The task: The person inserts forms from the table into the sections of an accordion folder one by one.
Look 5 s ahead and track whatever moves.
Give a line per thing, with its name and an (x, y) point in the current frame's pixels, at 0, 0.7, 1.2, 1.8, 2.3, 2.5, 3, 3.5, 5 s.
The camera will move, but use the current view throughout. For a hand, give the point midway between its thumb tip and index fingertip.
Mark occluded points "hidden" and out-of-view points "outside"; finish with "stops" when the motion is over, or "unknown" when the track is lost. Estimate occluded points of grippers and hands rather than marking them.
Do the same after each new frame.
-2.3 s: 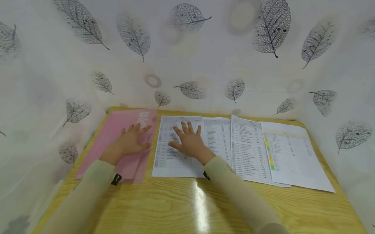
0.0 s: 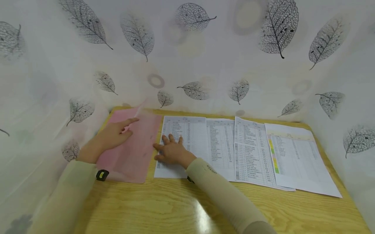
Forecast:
left hand: (135, 124) (122, 117) stops

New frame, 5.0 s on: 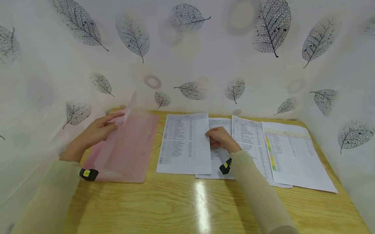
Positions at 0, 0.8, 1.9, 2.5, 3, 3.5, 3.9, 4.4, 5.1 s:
black-and-white printed form: (185, 143) (186, 135) (165, 127) (155, 130) (150, 131) (146, 133) (141, 134) (136, 135) (132, 136)
right hand: (205, 134) (208, 129) (187, 118) (175, 120) (169, 122) (167, 126) (160, 126) (153, 130) (145, 131)

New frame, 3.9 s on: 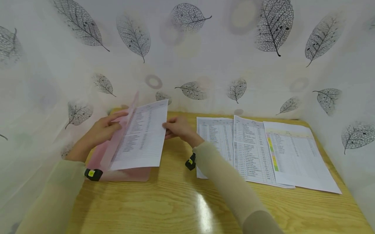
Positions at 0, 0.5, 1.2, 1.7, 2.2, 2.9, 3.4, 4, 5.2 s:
black-and-white printed form: (142, 135) (138, 136) (133, 136) (131, 136) (130, 136) (130, 136) (131, 137) stops
right hand: (161, 126) (154, 130) (146, 131) (143, 131) (142, 130) (141, 129) (151, 129) (184, 124) (270, 136)

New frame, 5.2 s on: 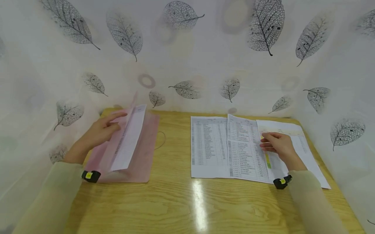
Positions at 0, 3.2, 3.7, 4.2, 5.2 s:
form with yellow and green highlights: (292, 151) hidden hidden (275, 144) (244, 140)

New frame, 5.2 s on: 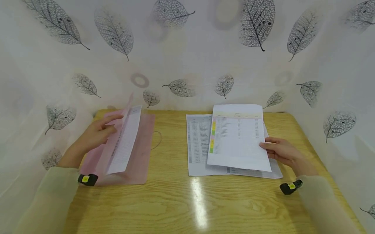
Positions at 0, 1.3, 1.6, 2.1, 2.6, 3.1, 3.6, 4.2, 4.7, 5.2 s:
form with yellow and green highlights: (238, 136) (200, 135) (193, 136) (185, 136) (178, 136) (176, 132) (171, 132) (163, 132) (161, 133) (159, 136)
right hand: (260, 142) (221, 137) (215, 138) (206, 138) (200, 137) (197, 134) (194, 133) (185, 133) (183, 135) (181, 136)

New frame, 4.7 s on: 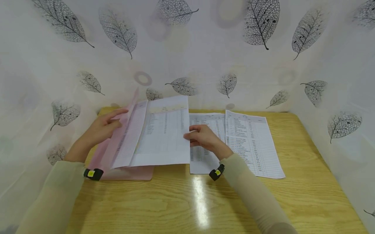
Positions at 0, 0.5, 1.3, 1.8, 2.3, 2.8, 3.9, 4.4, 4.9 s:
form with yellow and green highlights: (163, 131) (161, 134) (159, 132) (152, 137) (148, 138) (146, 138) stops
right hand: (185, 133) (183, 134) (180, 133) (174, 139) (168, 140) (163, 141) (154, 145) (150, 144) (149, 145)

